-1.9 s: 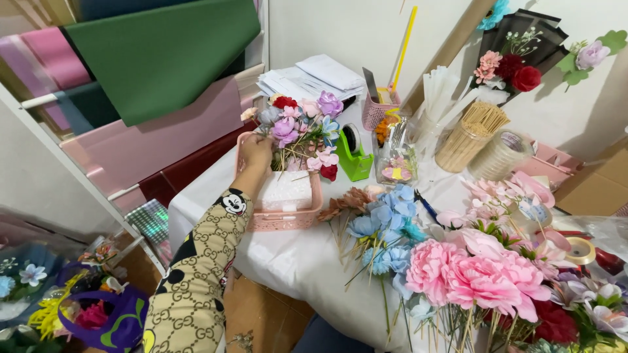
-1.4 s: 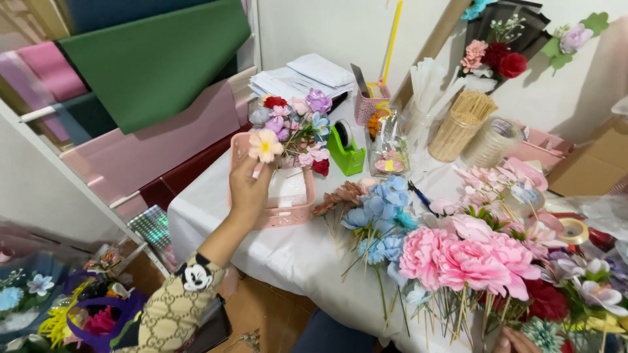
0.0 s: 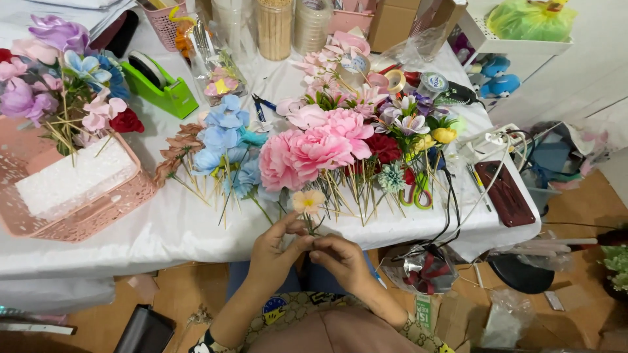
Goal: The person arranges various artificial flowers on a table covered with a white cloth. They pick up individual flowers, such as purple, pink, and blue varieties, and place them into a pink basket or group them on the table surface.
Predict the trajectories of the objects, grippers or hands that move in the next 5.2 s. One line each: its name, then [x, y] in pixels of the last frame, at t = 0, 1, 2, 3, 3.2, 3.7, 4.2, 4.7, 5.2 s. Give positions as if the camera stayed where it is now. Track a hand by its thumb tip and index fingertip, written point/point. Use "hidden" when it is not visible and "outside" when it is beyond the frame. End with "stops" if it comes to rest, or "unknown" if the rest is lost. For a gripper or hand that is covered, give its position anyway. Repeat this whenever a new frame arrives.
peach blossom with yellow center: [308, 202] [301, 223] [304, 218] [308, 217] [306, 218] [305, 216] [271, 205] [217, 186] [195, 166]
left hand: [309, 237]/[300, 210] [308, 239]/[311, 232] [307, 241]/[310, 240] [309, 245]/[309, 234] [307, 244]/[309, 236] [307, 244]/[309, 236] [280, 241]/[282, 241] [233, 223]/[235, 210] [207, 205]/[201, 194]
right hand: [313, 256]/[311, 248] [314, 255]/[313, 247] [313, 256]/[312, 246] [312, 257]/[308, 253] [311, 258]/[308, 253] [309, 258]/[307, 253] [304, 256]/[299, 248] [348, 218]/[343, 214] [349, 219]/[344, 216]

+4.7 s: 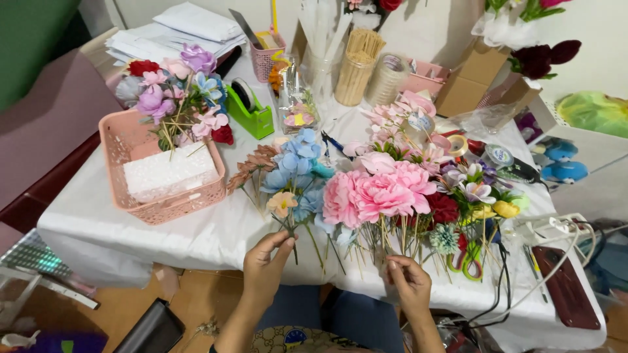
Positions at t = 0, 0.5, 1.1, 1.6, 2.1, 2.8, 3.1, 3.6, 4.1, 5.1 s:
peach blossom with yellow center: [282, 204] [264, 182] [256, 164] [261, 171] [252, 166] [250, 168] [250, 168] [250, 168] hidden hidden
dusty brown rose: hidden hidden hidden hidden hidden hidden hidden [197, 102] [256, 172] [261, 164]
left hand: [290, 242]/[293, 230] [268, 219]/[264, 208] [260, 200]/[256, 189] [268, 202]/[266, 192] [260, 207]/[252, 195] [191, 132]/[195, 129] [191, 133]/[196, 131] [190, 122]/[189, 114] [260, 200]/[259, 198] [162, 128]/[162, 136]
right hand: [393, 265]/[388, 260] [392, 266]/[387, 262] [390, 266]/[386, 263] [390, 266]/[385, 263] [387, 263]/[382, 261] [385, 263]/[381, 260] [384, 264]/[380, 262] [381, 263]/[377, 261] stops

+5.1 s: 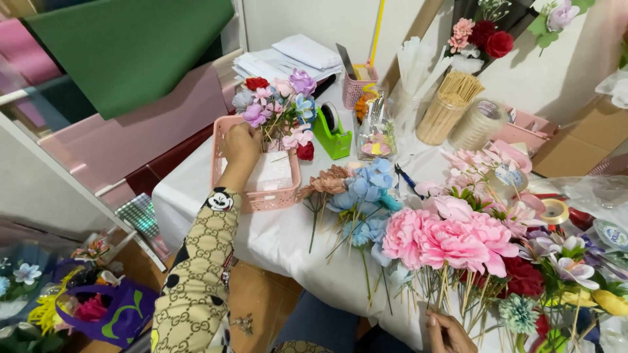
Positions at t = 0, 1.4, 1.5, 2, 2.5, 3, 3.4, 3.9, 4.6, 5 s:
purple flower: [256, 115] [250, 98] [265, 106] [318, 202] [403, 285] [406, 302] [416, 312] outside [592, 267] [588, 270]
left hand: [257, 133]/[255, 139] [251, 114]/[252, 107] [263, 121]/[259, 109] [305, 217]/[290, 193] [390, 295]/[380, 262] [418, 329]/[407, 266] [410, 321]/[410, 279] [364, 281]/[366, 270] [374, 279]/[377, 273] [384, 288]/[385, 278]
right hand: [429, 315]/[425, 310] [427, 315]/[422, 306] [427, 317]/[421, 307] [429, 317]/[424, 313] [401, 325]/[402, 308] [402, 338]/[400, 336] [413, 351]/[409, 341] [607, 348]/[620, 345] [553, 304]/[567, 292] [576, 322]/[591, 313]

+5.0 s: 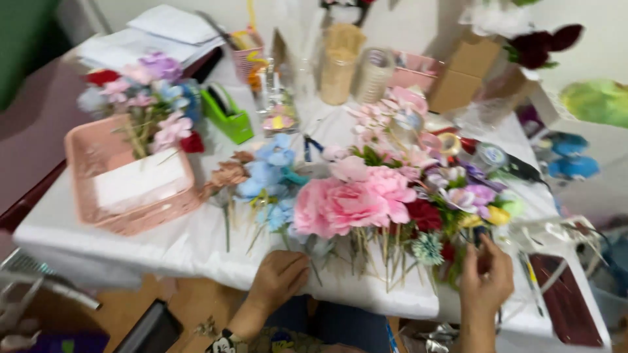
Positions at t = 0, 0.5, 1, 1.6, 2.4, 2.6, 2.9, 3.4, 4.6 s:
red flower: [102, 77] [102, 77] [102, 77] [143, 105] [430, 221] [432, 195] [416, 196] [418, 197] [408, 197]
left hand: [309, 270]/[308, 259] [158, 188]/[166, 190] [147, 135]/[140, 140] [192, 191]/[191, 186] [389, 302]/[392, 281] [386, 297]/[391, 279] [378, 295]/[384, 283] [371, 301]/[378, 288] [107, 119]/[106, 131]
right hand: [474, 247]/[483, 236] [341, 269]/[338, 262] [347, 265]/[343, 258] [316, 278]/[314, 269] [408, 295]/[414, 278] [401, 265]/[412, 248] [389, 261]/[398, 242] [397, 265]/[409, 246] [370, 262]/[370, 259]

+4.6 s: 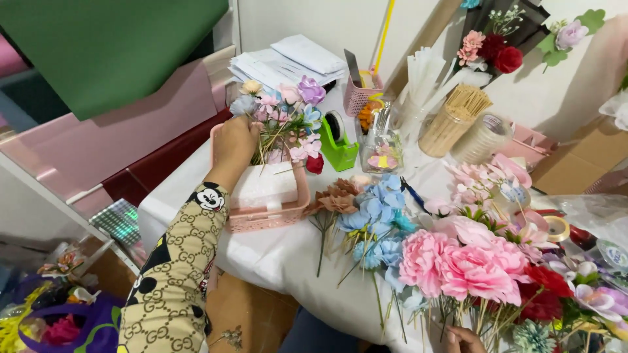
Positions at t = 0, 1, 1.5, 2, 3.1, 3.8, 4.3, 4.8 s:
round peach peony bud: [251, 87] [252, 87] [263, 83] [285, 106] outside [533, 351] outside outside
cream yellow rose: hidden hidden hidden hidden [259, 213] hidden hidden [221, 151]
left hand: [253, 127]/[248, 136] [249, 113]/[248, 122] [258, 120]/[252, 131] [257, 149]/[248, 170] [347, 298]/[350, 275] [242, 195]/[245, 192] [229, 190]/[235, 189] [229, 149]/[234, 152]

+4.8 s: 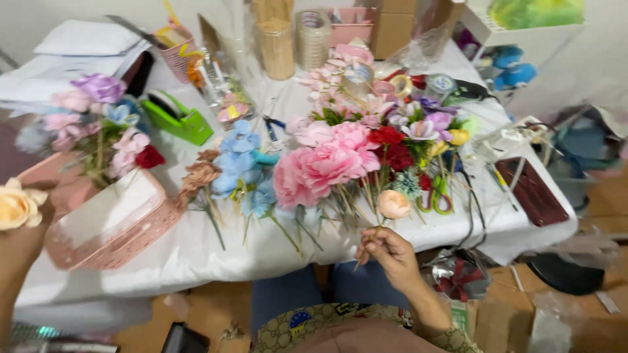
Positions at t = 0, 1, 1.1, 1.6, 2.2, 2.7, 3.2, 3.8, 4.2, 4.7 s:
round peach peony bud: [394, 204] [380, 215] [385, 218] [397, 228] [401, 230] [394, 239] [390, 238] [379, 231] [483, 187] [445, 142]
cream yellow rose: [18, 204] [354, 195] [365, 196] [381, 206] [369, 210] [366, 226] [368, 213] [360, 217] [476, 156] [433, 115]
left hand: [32, 196]/[46, 195] [362, 228]/[359, 221] [368, 227]/[367, 221] [387, 248]/[390, 244] [389, 251]/[389, 252] [392, 260]/[387, 265] [389, 258]/[384, 262] [383, 248]/[375, 261] [353, 249]/[356, 235] [324, 254]/[323, 248]
right hand: [370, 246]/[362, 235] [372, 260]/[370, 244] [375, 260]/[374, 244] [386, 260]/[383, 250] [388, 264]/[384, 253] [387, 274]/[380, 276] [385, 275]/[378, 274] [374, 268]/[367, 262] [449, 221]/[444, 212] [441, 179]/[451, 165]

